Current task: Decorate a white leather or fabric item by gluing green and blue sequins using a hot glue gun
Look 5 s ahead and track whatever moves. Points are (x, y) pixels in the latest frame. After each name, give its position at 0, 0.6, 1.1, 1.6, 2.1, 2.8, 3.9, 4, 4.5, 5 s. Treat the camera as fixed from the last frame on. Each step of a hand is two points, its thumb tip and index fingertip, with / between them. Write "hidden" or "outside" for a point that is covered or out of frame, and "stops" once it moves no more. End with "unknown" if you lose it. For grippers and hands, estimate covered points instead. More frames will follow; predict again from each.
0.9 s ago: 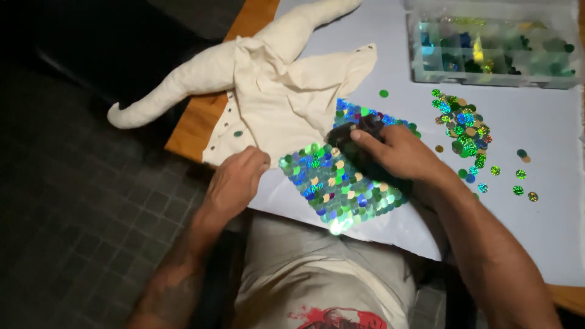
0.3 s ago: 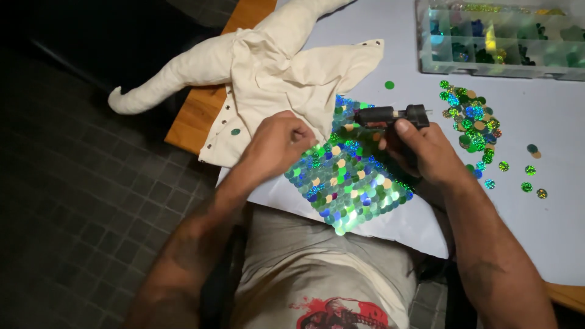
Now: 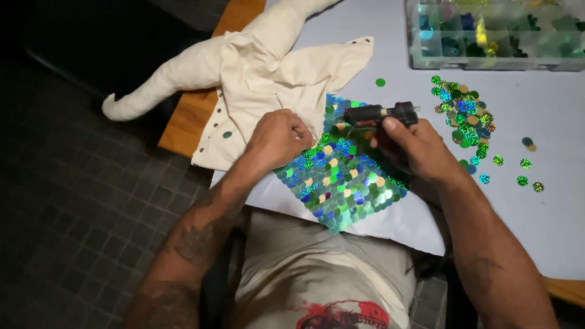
black hot glue gun: (386, 117) (389, 117) (401, 110) (314, 97) (315, 89) (345, 94) (358, 116) (354, 119) (368, 115) (494, 133)
left hand: (310, 141)/(308, 140) (310, 142)/(312, 136) (294, 153)/(309, 146) (293, 157)/(308, 149) (295, 156)/(308, 148) (289, 154)/(302, 139) (254, 134)/(243, 137) (255, 132)/(243, 136) (242, 129)/(238, 127) (297, 145)/(299, 136)
right hand: (383, 113)/(374, 141) (387, 113)/(373, 139) (385, 125)/(378, 122) (312, 127)/(315, 99) (312, 122)/(312, 101) (331, 118)/(336, 112) (340, 134)/(340, 126) (338, 137)/(338, 130) (354, 141)/(353, 129) (493, 160)/(501, 126)

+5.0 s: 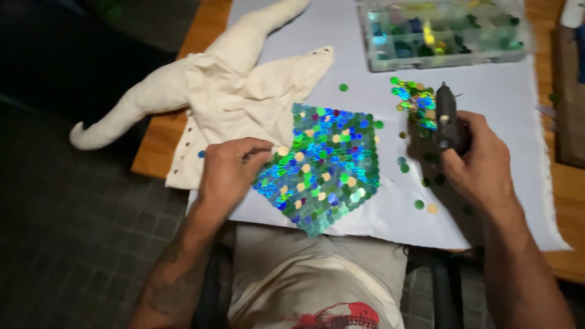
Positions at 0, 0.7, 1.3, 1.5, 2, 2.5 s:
black hot glue gun: (448, 123) (475, 144) stops
white horned fabric hood with sequin panel: (258, 119) (258, 119) (254, 118) (258, 116) (283, 83) (285, 85)
left hand: (268, 154)/(269, 145) (224, 178)/(212, 198) (197, 142)/(187, 139) (191, 118)/(186, 113) (212, 59)/(202, 61) (268, 124)/(254, 118)
right hand: (451, 149)/(454, 117) (474, 167)/(500, 133) (293, 100)/(295, 80) (315, 106)/(324, 100) (357, 89)/(359, 65) (332, 111)/(361, 92)

